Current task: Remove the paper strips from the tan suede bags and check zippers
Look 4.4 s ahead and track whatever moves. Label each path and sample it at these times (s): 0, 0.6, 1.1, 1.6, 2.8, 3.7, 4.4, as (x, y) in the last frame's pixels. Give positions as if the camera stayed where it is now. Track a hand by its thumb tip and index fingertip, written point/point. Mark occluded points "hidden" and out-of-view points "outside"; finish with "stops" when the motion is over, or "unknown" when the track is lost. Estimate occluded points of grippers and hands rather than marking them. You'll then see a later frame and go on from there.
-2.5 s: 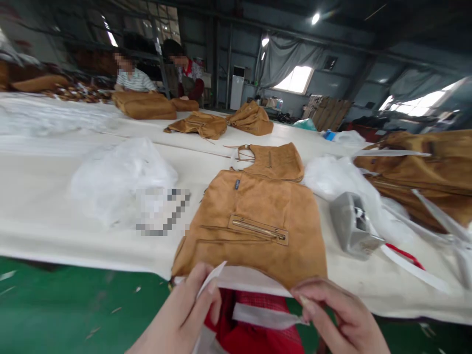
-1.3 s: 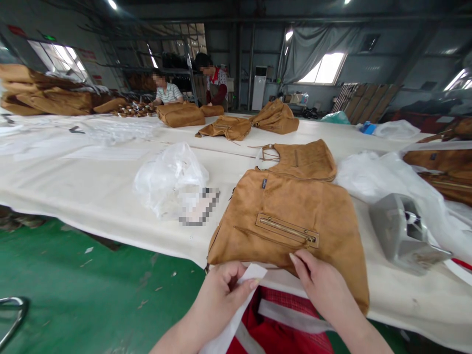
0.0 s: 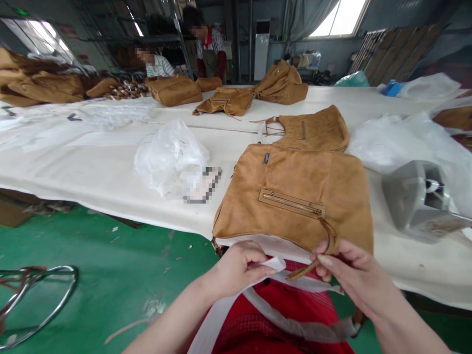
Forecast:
tan suede bag with framed zipper pocket: (295, 202) (295, 199) (297, 198) (301, 197) (303, 198) (306, 198) (300, 198)
long white paper sleeve: (220, 315) (221, 315) (239, 301) (265, 280) (276, 263) (310, 221) (277, 269)
left hand: (278, 273)/(270, 279) (282, 284)/(274, 282) (292, 273)/(279, 275) (302, 252)/(293, 259) (305, 229)/(295, 244) (311, 214)/(303, 230) (313, 210)/(313, 220)
right hand: (319, 258)/(315, 254) (316, 241)/(315, 241) (307, 247)/(305, 247) (313, 227)/(313, 243) (328, 223)/(323, 215) (334, 218)/(327, 217) (322, 213)/(319, 225)

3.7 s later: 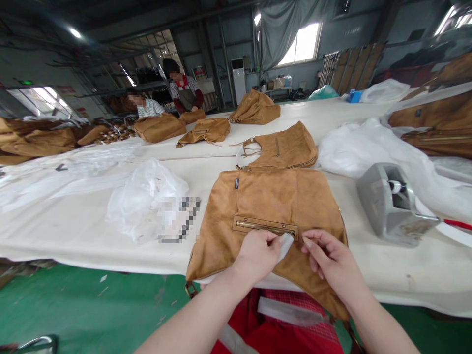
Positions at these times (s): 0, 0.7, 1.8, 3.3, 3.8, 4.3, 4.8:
tan suede bag with framed zipper pocket: (269, 224) (267, 223) (260, 219) (254, 224) (255, 228) stops
long white paper sleeve: (283, 246) (255, 311) (259, 297) (251, 306) (255, 300) (254, 303) (254, 305)
left hand: (283, 238)/(277, 258) (286, 232)/(290, 242) (281, 235)/(285, 242) (287, 246)/(289, 263) (279, 248)/(284, 262) stops
right hand: (305, 239)/(303, 237) (293, 235)/(296, 248) (282, 236)/(286, 246) (286, 240)/(289, 251) (378, 218)/(376, 216) (423, 207)/(417, 212) (427, 217)/(432, 220)

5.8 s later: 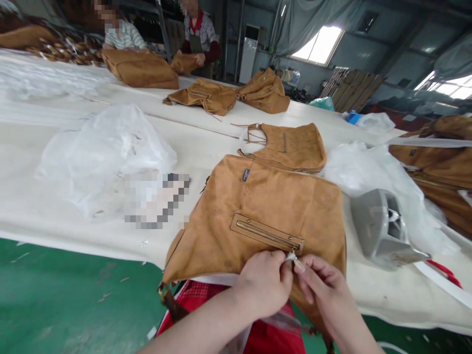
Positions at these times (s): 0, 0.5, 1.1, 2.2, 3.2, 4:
tan suede bag with framed zipper pocket: (265, 222) (264, 222) (266, 224) (266, 230) (268, 231) (267, 236)
long white paper sleeve: (240, 339) (239, 335) (263, 325) (291, 267) (268, 344) (284, 328)
left hand: (286, 264)/(286, 274) (285, 269)/(286, 276) (289, 259)/(293, 282) (279, 282)/(284, 265) (292, 273)/(290, 290) (190, 190)/(197, 178)
right hand: (296, 263)/(299, 280) (290, 259)/(298, 279) (289, 268)/(288, 284) (309, 264)/(307, 288) (294, 275)/(291, 288) (302, 269)/(293, 275)

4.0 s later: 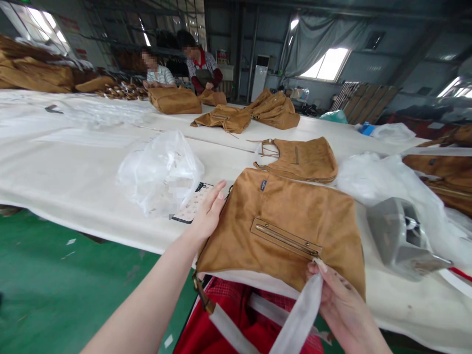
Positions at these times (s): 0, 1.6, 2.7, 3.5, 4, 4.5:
tan suede bag with framed zipper pocket: (284, 234) outside outside stops
tan suede bag with slim zipper: (302, 159) (302, 159) (295, 172) (312, 215) (305, 223) (299, 230)
long white paper sleeve: (302, 315) outside hidden hidden hidden hidden
left hand: (222, 193)/(225, 184) (227, 200)/(233, 203) (223, 202)/(218, 186) (245, 252)/(243, 228) (179, 212)/(184, 211) (169, 191)/(171, 192)
right hand: (316, 264)/(309, 270) outside/(445, 129) (298, 219)/(285, 213) (317, 261)/(315, 237) unknown

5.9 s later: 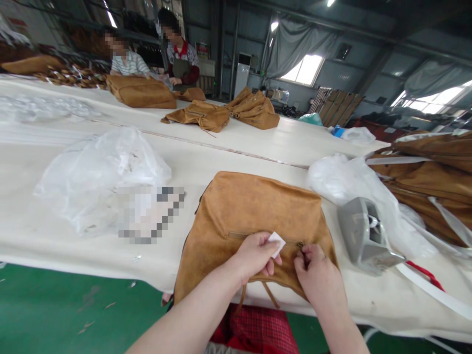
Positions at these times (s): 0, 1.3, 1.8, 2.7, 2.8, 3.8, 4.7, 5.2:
tan suede bag with slim zipper: (258, 231) (260, 240) (257, 240) (258, 239) (258, 239) (258, 237) (252, 240) (251, 241)
small white paper piece: (276, 244) (284, 256) (285, 257) (282, 255) (283, 256) (282, 260) (281, 256) (282, 256)
left hand: (282, 242)/(280, 251) (286, 261)/(294, 269) (286, 256)/(290, 265) (280, 259)/(287, 261) (279, 258)/(287, 261) (277, 263)/(283, 257) (278, 258)/(284, 263) (280, 260)/(284, 265)
right hand: (301, 254)/(302, 252) (293, 268)/(290, 265) (296, 266)/(289, 271) (297, 259)/(288, 261) (293, 259)/(286, 269) (287, 256)/(286, 275) (406, 242)/(401, 245) (402, 252)/(402, 256)

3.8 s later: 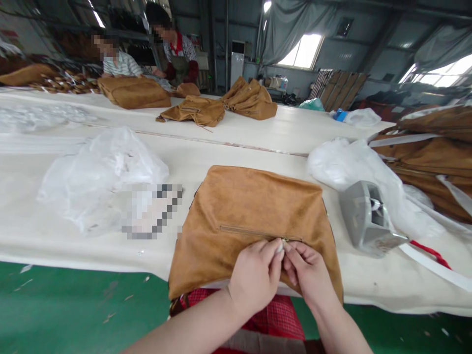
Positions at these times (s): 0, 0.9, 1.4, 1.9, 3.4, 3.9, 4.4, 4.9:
small white paper piece: (281, 247) (280, 243) (281, 243) (282, 246) (282, 245) (286, 246) (286, 244) (296, 253)
left hand: (276, 249)/(282, 244) (277, 245)/(283, 250) (279, 247)/(283, 251) (277, 249)/(283, 250) (277, 252)/(286, 247) (284, 253)/(289, 258) (280, 266)/(290, 252) (295, 241)/(290, 236)
right hand: (285, 243)/(286, 261) (410, 223)/(405, 225) (406, 233)/(407, 237) (388, 252)/(389, 259) (286, 246)/(289, 258) (291, 249)/(292, 262) (289, 247)/(293, 266) (294, 256)/(287, 252)

